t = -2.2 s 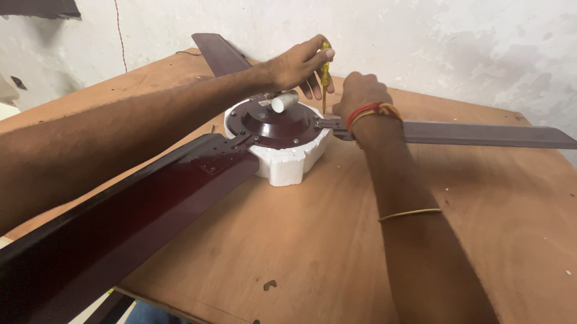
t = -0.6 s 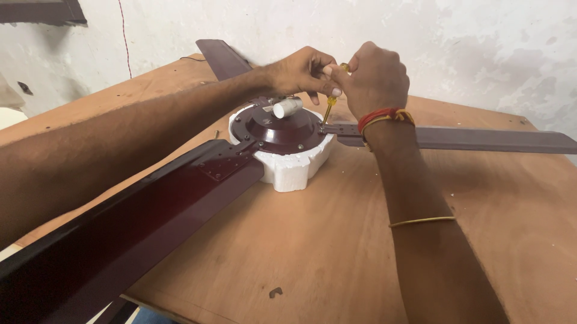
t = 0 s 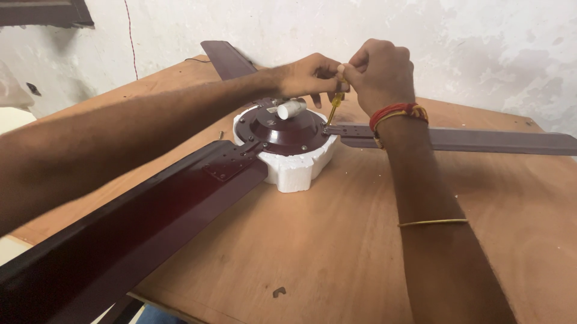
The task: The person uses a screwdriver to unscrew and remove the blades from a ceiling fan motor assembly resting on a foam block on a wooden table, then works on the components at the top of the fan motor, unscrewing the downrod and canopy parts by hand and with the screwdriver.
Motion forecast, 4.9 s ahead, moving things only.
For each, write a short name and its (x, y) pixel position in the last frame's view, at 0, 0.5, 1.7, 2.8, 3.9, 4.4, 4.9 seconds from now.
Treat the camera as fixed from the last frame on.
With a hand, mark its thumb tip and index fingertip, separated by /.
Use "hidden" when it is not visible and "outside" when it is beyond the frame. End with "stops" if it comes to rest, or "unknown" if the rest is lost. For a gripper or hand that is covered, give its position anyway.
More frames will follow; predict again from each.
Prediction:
left hand: (344, 88)/(348, 90) (347, 103)/(347, 92) (343, 102)/(331, 101) (343, 101)/(342, 91) (335, 101)/(351, 91) (338, 106)/(341, 97) (338, 104)/(342, 80)
right hand: (343, 66)/(354, 70) (337, 66)/(350, 68) (345, 62)/(344, 60) (339, 69)/(354, 71) (344, 65)/(342, 60) (335, 65)/(335, 61) (344, 70)/(341, 67)

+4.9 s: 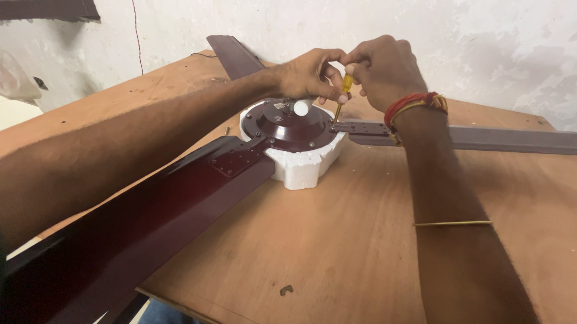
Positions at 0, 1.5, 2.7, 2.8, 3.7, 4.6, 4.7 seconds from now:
left hand: (346, 101)/(351, 77) (347, 99)/(351, 98) (347, 103)/(344, 99) (346, 101)/(348, 98) (351, 100)/(346, 99) (349, 93)/(354, 98) (349, 93)/(355, 95)
right hand: (353, 67)/(350, 63) (346, 69)/(350, 58) (332, 75)/(358, 75) (332, 75)/(355, 72) (339, 71)/(353, 76) (351, 71)/(349, 64) (353, 71)/(350, 69)

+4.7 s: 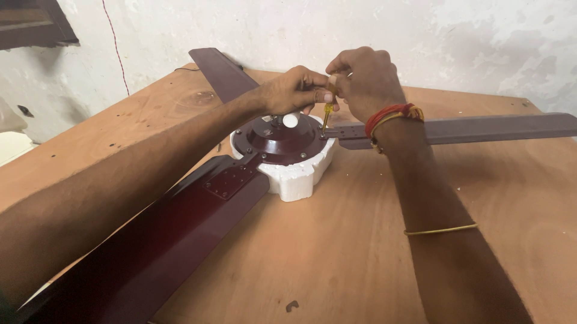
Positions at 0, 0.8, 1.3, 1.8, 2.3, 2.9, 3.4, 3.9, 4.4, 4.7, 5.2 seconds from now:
yellow-handled screwdriver: (330, 101) (328, 103) (327, 103) (327, 103) (328, 103) (329, 102) (333, 101) (333, 101) (337, 83) (339, 86) (309, 118)
left hand: (334, 98)/(340, 98) (334, 102)/(334, 102) (333, 99)/(335, 104) (334, 100)/(335, 103) (332, 103)/(333, 103) (335, 102)/(330, 109) (337, 102)/(330, 110) (336, 101)/(332, 112) (336, 97)/(340, 99) (328, 70)/(324, 100) (312, 72)/(317, 90)
right hand: (335, 76)/(331, 74) (334, 74)/(331, 74) (329, 76)/(329, 74) (329, 76)/(329, 79) (327, 85)/(327, 84) (331, 80)/(328, 79) (325, 82)/(334, 84) (325, 85)/(338, 95) (343, 57)/(349, 59) (349, 48)/(348, 37) (294, 102)/(306, 67)

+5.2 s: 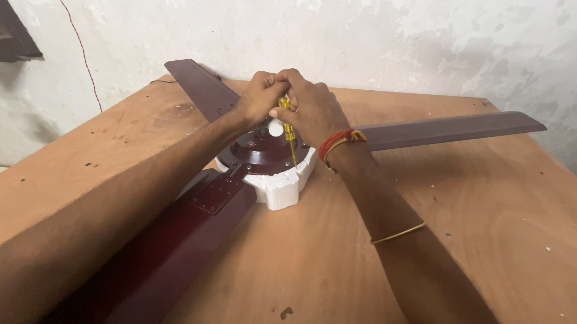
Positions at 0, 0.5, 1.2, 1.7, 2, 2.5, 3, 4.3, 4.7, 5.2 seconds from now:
yellow-handled screwdriver: (288, 129) (292, 113) (295, 133) (298, 137) (298, 137) (298, 137) (296, 134) (296, 137) (295, 137) (294, 133)
left hand: (288, 83)/(293, 99) (260, 121)/(272, 108) (259, 125)/(273, 107) (261, 127)/(270, 109) (261, 126)/(270, 108) (260, 126)/(269, 109) (259, 124)/(267, 111) (258, 126)/(266, 112) (258, 129)/(263, 111) (259, 128)/(260, 105)
right hand: (272, 114)/(282, 79) (290, 89)/(301, 85) (303, 135)/(307, 126) (303, 143)/(308, 137) (304, 142)/(307, 136) (304, 130)/(310, 141) (296, 136)/(304, 134) (298, 131)/(302, 131) (293, 141)/(301, 125) (308, 126)/(305, 124)

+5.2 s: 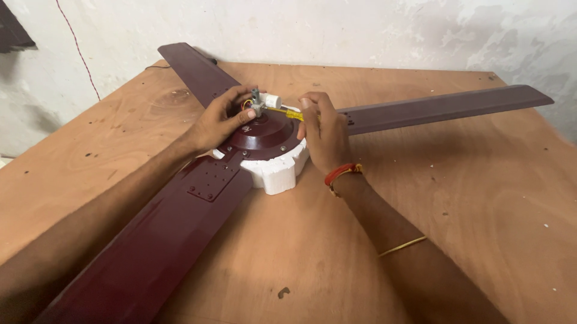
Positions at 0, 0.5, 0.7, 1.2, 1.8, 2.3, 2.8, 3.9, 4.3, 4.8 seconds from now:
left hand: (255, 111)/(256, 87) (257, 111)/(261, 87) (259, 113)/(264, 92) (255, 112)/(263, 94) (255, 110)/(261, 100) stops
right hand: (305, 107)/(303, 104) (300, 106)/(304, 97) (298, 116)/(304, 95) (292, 115)/(301, 101) (291, 108)/(295, 102) (296, 106)/(299, 101) (292, 120)/(291, 99) (304, 100)/(302, 93) (302, 109)/(304, 89) (309, 104)/(307, 96)

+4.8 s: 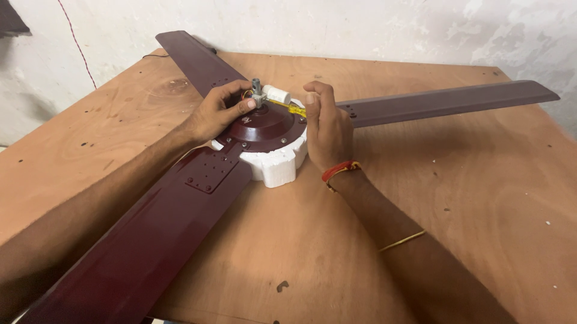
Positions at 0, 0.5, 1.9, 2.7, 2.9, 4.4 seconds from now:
yellow-handled screwdriver: (294, 110) (296, 108) (298, 100) (304, 108) (305, 105) (333, 97)
white cylindrical capacitor with bracket: (278, 95) (278, 95) (278, 95) (282, 100) (281, 96) (315, 82)
right hand: (311, 96)/(309, 88) (307, 100)/(312, 90) (305, 102)/(312, 84) (284, 112)/(293, 96) (289, 107)/(296, 87) (325, 96)/(332, 77)

